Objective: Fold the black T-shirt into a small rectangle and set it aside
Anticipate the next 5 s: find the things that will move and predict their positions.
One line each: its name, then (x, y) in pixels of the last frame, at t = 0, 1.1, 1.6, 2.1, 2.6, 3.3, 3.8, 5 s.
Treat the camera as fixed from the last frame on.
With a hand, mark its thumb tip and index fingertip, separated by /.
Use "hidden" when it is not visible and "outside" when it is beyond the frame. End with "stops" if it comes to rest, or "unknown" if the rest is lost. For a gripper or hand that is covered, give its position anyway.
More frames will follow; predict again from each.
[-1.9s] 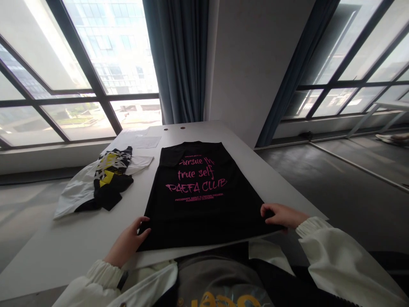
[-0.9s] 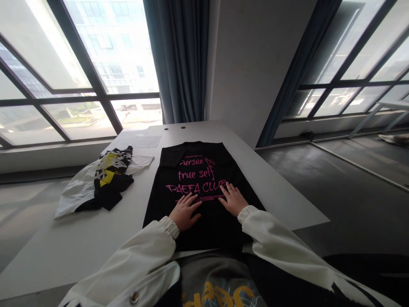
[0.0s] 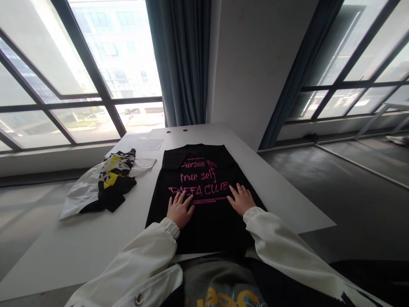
left hand: (193, 206)/(193, 195) (193, 207)/(192, 196) (193, 207)/(192, 196) (193, 207)/(192, 196) (193, 207)/(192, 196) (192, 206)/(191, 196) (191, 207)/(191, 196) (151, 211)/(150, 214)

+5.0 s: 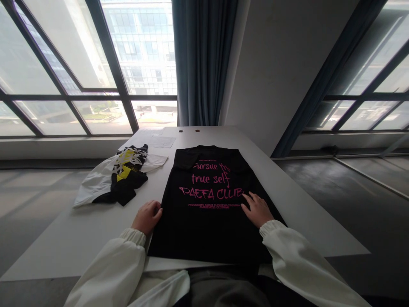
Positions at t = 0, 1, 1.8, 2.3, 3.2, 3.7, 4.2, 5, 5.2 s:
black T-shirt with pink lettering: (212, 197) (212, 197) (212, 197) (212, 197) (212, 197) (212, 197) (208, 190) (209, 188) (211, 190)
left hand: (161, 209)/(159, 212) (163, 210)/(165, 206) (163, 211)/(165, 206) (163, 210)/(165, 206) (181, 208)/(185, 196) (162, 204)/(162, 202) (163, 205)/(162, 208) (165, 228)/(170, 223) (167, 233)/(172, 228)
right hand: (243, 204)/(243, 195) (237, 178)/(245, 171) (245, 187)/(251, 180) (259, 209)/(260, 198) (232, 200)/(231, 189) (197, 169)/(197, 168) (174, 160)/(177, 159) unknown

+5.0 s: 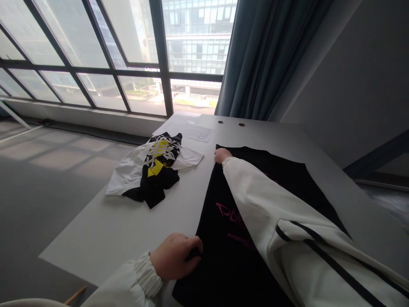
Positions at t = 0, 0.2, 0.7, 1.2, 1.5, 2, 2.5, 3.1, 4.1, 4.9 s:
black T-shirt with pink lettering: (259, 217) (262, 221) (271, 227) (268, 224) (271, 228) (271, 228) (271, 228) (271, 228) (271, 228) (275, 230)
left hand: (195, 259)/(202, 252) (198, 273)/(205, 266) (246, 296)/(255, 294) (258, 267)/(262, 246) (235, 232)/(238, 215) (239, 262)/(247, 235) (247, 297)/(264, 268) (243, 297)/(262, 272) outside outside

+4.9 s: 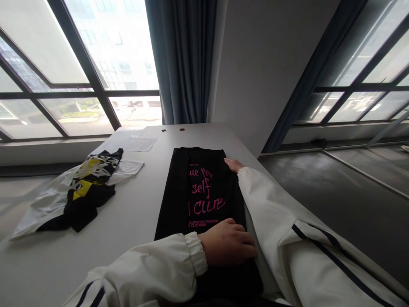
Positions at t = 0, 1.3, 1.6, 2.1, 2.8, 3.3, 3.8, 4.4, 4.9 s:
black T-shirt with pink lettering: (203, 206) (192, 210) stops
left hand: (250, 258)/(252, 255) (189, 262)/(197, 252) (184, 236)/(188, 217) (186, 236)/(188, 217) (191, 185)/(187, 175) (189, 206)/(191, 193) (191, 187)/(191, 181) (186, 183)/(186, 176) (185, 182)/(185, 180)
right hand: (220, 158)/(220, 158) (194, 181)/(193, 171) (198, 230)/(189, 214) (197, 266)/(188, 230) (204, 241)/(197, 240) (203, 240)/(197, 242) stops

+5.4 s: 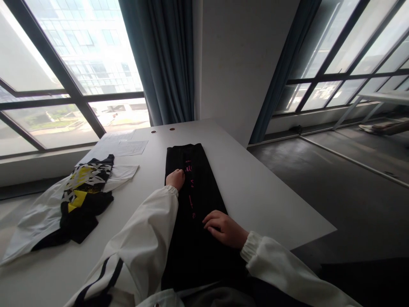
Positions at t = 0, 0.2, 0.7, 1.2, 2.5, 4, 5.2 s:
left hand: (184, 174)/(183, 176) (179, 174)/(179, 176) (156, 178)/(155, 181) (174, 241)/(181, 224) (158, 266)/(170, 260) (202, 213)/(203, 207) (204, 229)/(201, 226)
right hand: (209, 229)/(204, 232) (209, 229)/(204, 232) (209, 229)/(205, 233) (207, 245)/(194, 229) (236, 231)/(224, 229) (190, 159)/(191, 155) (188, 161)/(187, 157)

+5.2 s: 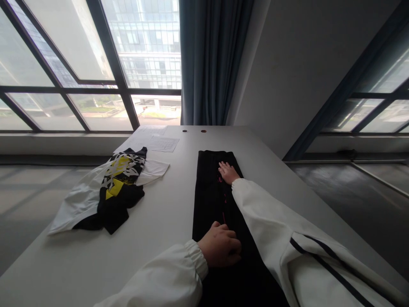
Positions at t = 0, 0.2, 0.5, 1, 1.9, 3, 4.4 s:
left hand: (240, 261)/(235, 255) (239, 262)/(234, 255) (239, 259)/(232, 254) (214, 222)/(216, 208) (217, 264)/(220, 237) (183, 287)/(194, 284) (196, 291)/(207, 277)
right hand: (220, 169)/(219, 164) (223, 182)/(224, 173) (222, 204)/(222, 191) (227, 250)/(224, 223) (240, 271)/(233, 240) outside/(264, 277) (279, 305)/(268, 292)

